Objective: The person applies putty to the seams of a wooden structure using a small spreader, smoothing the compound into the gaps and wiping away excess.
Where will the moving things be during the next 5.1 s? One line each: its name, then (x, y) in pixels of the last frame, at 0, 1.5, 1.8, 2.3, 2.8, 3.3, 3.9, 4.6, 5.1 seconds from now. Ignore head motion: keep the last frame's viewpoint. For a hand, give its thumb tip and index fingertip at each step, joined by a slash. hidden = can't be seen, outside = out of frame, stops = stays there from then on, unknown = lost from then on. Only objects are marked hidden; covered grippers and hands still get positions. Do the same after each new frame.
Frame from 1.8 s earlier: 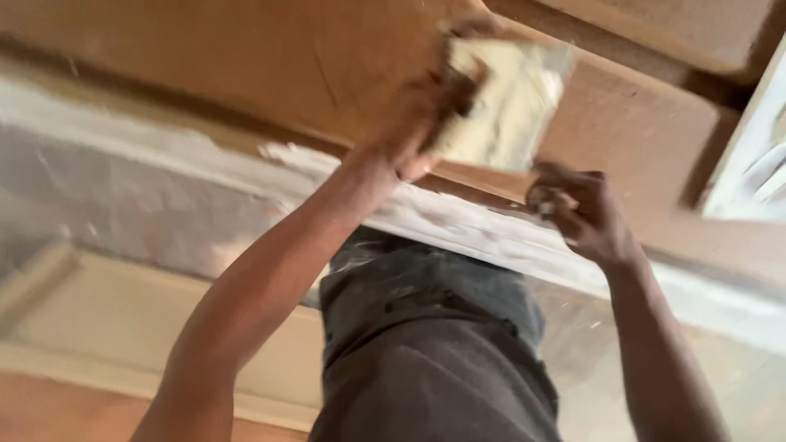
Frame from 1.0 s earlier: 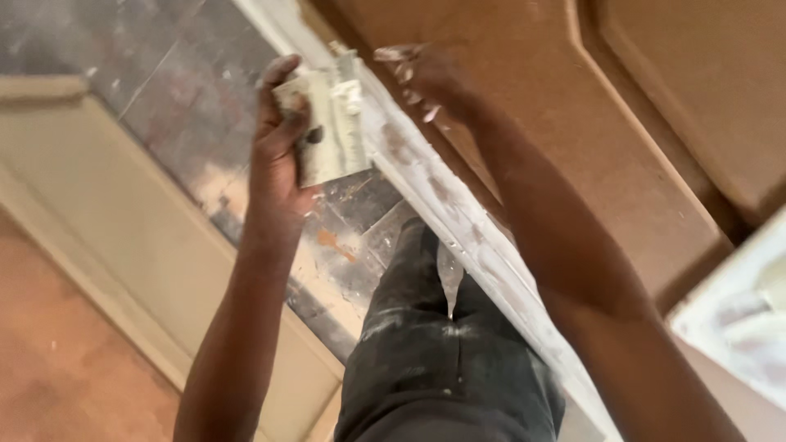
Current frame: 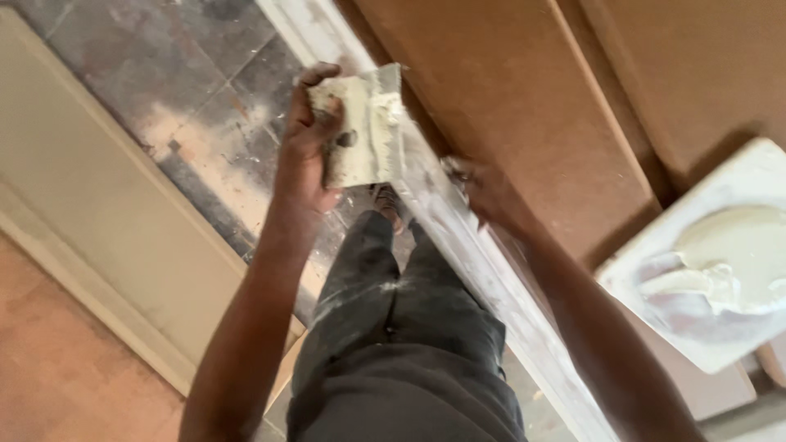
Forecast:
flat metal putty scraper: (361, 128) (316, 167) (326, 182) (408, 147) (502, 192) (493, 160) (399, 115) (360, 180) (416, 163)
left hand: (342, 113)/(335, 74) (289, 147)/(273, 117) (304, 165)/(292, 142) (395, 133)/(386, 93) (491, 176)/(490, 143) (472, 134)/(465, 102) (370, 97)/(360, 61) (328, 159)/(318, 136) (398, 139)/(387, 111)
right hand: (463, 185)/(442, 159) outside (387, 65)/(379, 54) (490, 235)/(477, 214) (586, 239)/(566, 213) (548, 206)/(552, 190) (465, 127)/(450, 99) (354, 2)/(338, 5) (500, 219)/(477, 199)

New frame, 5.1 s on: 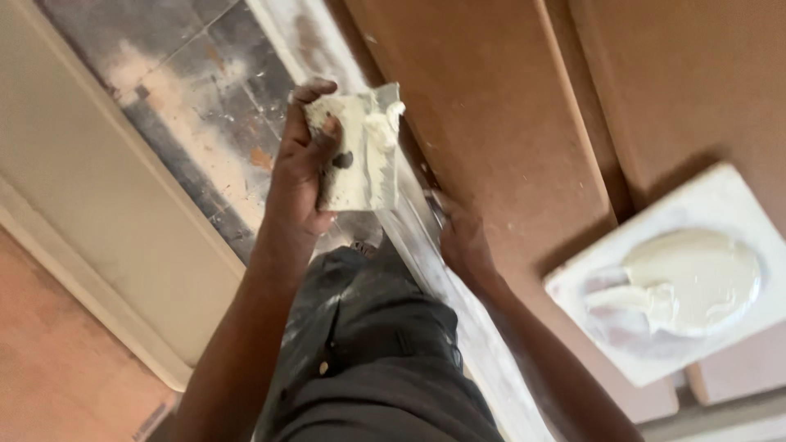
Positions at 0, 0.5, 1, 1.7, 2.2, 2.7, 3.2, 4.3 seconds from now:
flat metal putty scraper: (356, 149) (455, 183) (481, 218) (450, 90) (415, 62) outside outside (493, 265)
left hand: (336, 121)/(329, 87) (451, 156)/(457, 129) (478, 193)/(484, 165) (449, 62)/(455, 29) (418, 14)/(432, 2) outside outside (526, 245)/(545, 237)
right hand: (456, 216)/(435, 192) (543, 373)/(524, 351) (481, 288)/(468, 260) (467, 328)/(465, 322) (459, 272)/(484, 254) (369, 124)/(403, 121) outside (497, 305)/(561, 289)

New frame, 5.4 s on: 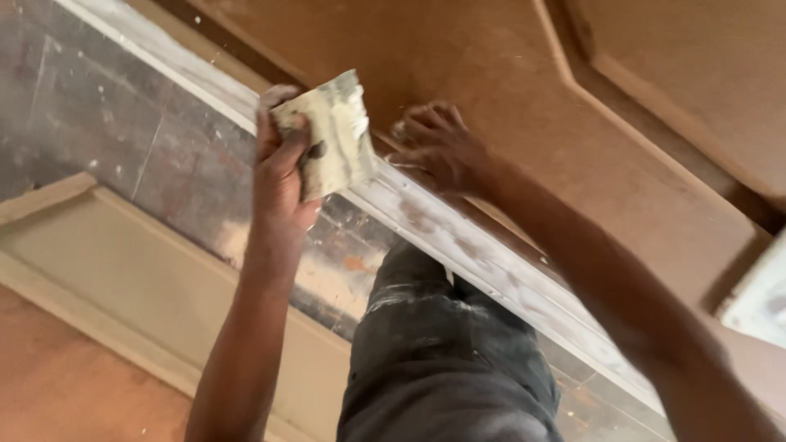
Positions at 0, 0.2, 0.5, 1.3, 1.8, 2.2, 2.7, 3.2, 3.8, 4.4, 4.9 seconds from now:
flat metal putty scraper: (328, 135) (307, 140) (382, 138) (418, 245) (451, 237) (520, 258) (688, 327) (785, 382) outside (758, 413) outside
left hand: (303, 123)/(292, 95) (284, 123)/(274, 100) (360, 123)/(351, 96) (396, 232)/(387, 210) (434, 221)/(426, 199) (509, 239)/(504, 217) (692, 298)/(696, 269) outside outside (779, 383)/(779, 360) outside
right hand: (412, 162)/(388, 155) (412, 176)/(390, 165) (454, 218)/(433, 191) (467, 194)/(442, 190) (566, 278)/(539, 260) (643, 336)/(610, 310) outside (738, 419)/(785, 393) (744, 425)/(758, 409) (755, 438)/(745, 427) (723, 438)/outside

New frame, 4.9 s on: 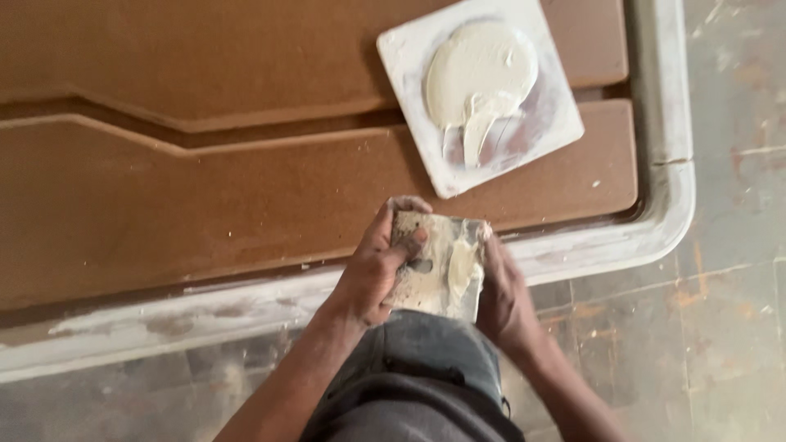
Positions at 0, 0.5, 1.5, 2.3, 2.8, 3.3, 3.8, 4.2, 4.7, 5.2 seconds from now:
flat metal putty scraper: (436, 265) (435, 242) (529, 140) (530, 134) (563, 21) (549, 53) (497, 145) (471, 157) (501, 188) (581, 117)
left hand: (427, 231)/(427, 210) (431, 198)/(428, 179) (443, 196)/(452, 180) (434, 191)/(433, 173) (433, 191)/(431, 175) (431, 194)/(434, 176) (431, 197)/(432, 177) (428, 192)/(428, 170) stops
right hand: (468, 275)/(471, 241) (465, 291)/(490, 224) (547, 177)/(531, 144) (548, 139)/(531, 132) (580, 31)/(571, 13) (551, 46)/(563, 50) (511, 127)/(488, 145) (483, 149)/(461, 162) (522, 185)/(492, 189) (588, 118)/(617, 113)

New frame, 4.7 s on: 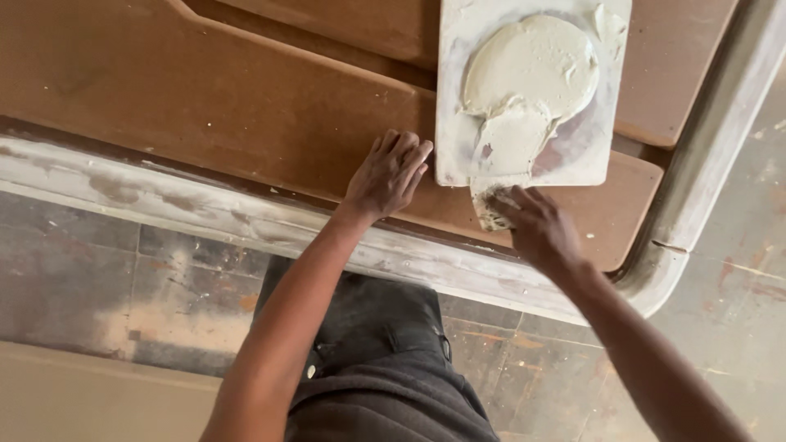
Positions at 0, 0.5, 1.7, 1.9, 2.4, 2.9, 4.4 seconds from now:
flat metal putty scraper: (496, 200) (607, 164) (497, 163) (496, 162) (575, 151) (593, 162) outside
square white putty board: (531, 81) (531, 81) (531, 81) (531, 81) (532, 82) (527, 88) outside
left hand: (423, 168)/(427, 146) (426, 168)/(428, 146) (422, 168)/(422, 143) (430, 153)/(426, 127) (462, 82)/(435, 41) (478, 115)/(459, 77) outside
right hand: (518, 205)/(487, 197) (613, 169)/(643, 176) (542, 143)/(511, 147) (522, 172)/(490, 159) (576, 164)/(586, 144) (596, 171)/(597, 144) outside

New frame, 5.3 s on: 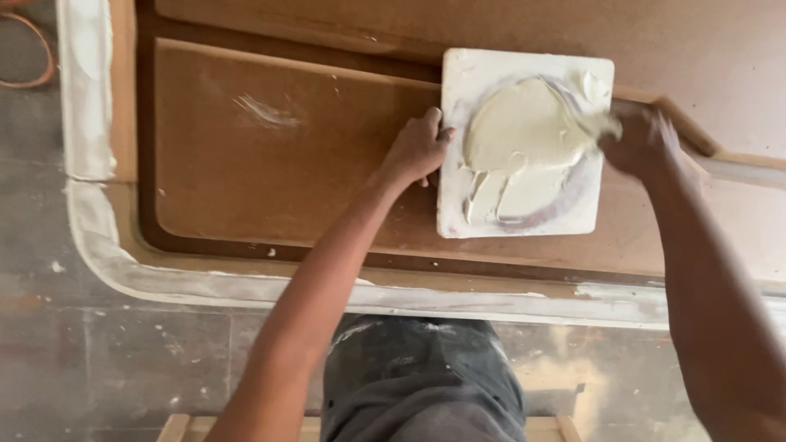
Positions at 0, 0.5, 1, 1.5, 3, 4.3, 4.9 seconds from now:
flat metal putty scraper: (598, 128) (505, 198) (500, 254) (481, 216) (529, 237) (573, 287) (596, 305)
square white putty board: (524, 144) (523, 154) (522, 165) (527, 160) (522, 160) (524, 177) (524, 177)
left hand: (452, 128)/(441, 133) (455, 131)/(445, 133) (453, 143)/(444, 146) (439, 142)/(437, 147) (439, 152)/(436, 147) (431, 155)/(431, 149) (420, 155)/(423, 138)
right hand: (606, 134)/(607, 130) (502, 215)/(512, 214) (516, 264)/(497, 244) (489, 230)/(465, 229) (546, 246)/(534, 227) (595, 287)/(569, 279) (617, 310)/(584, 298)

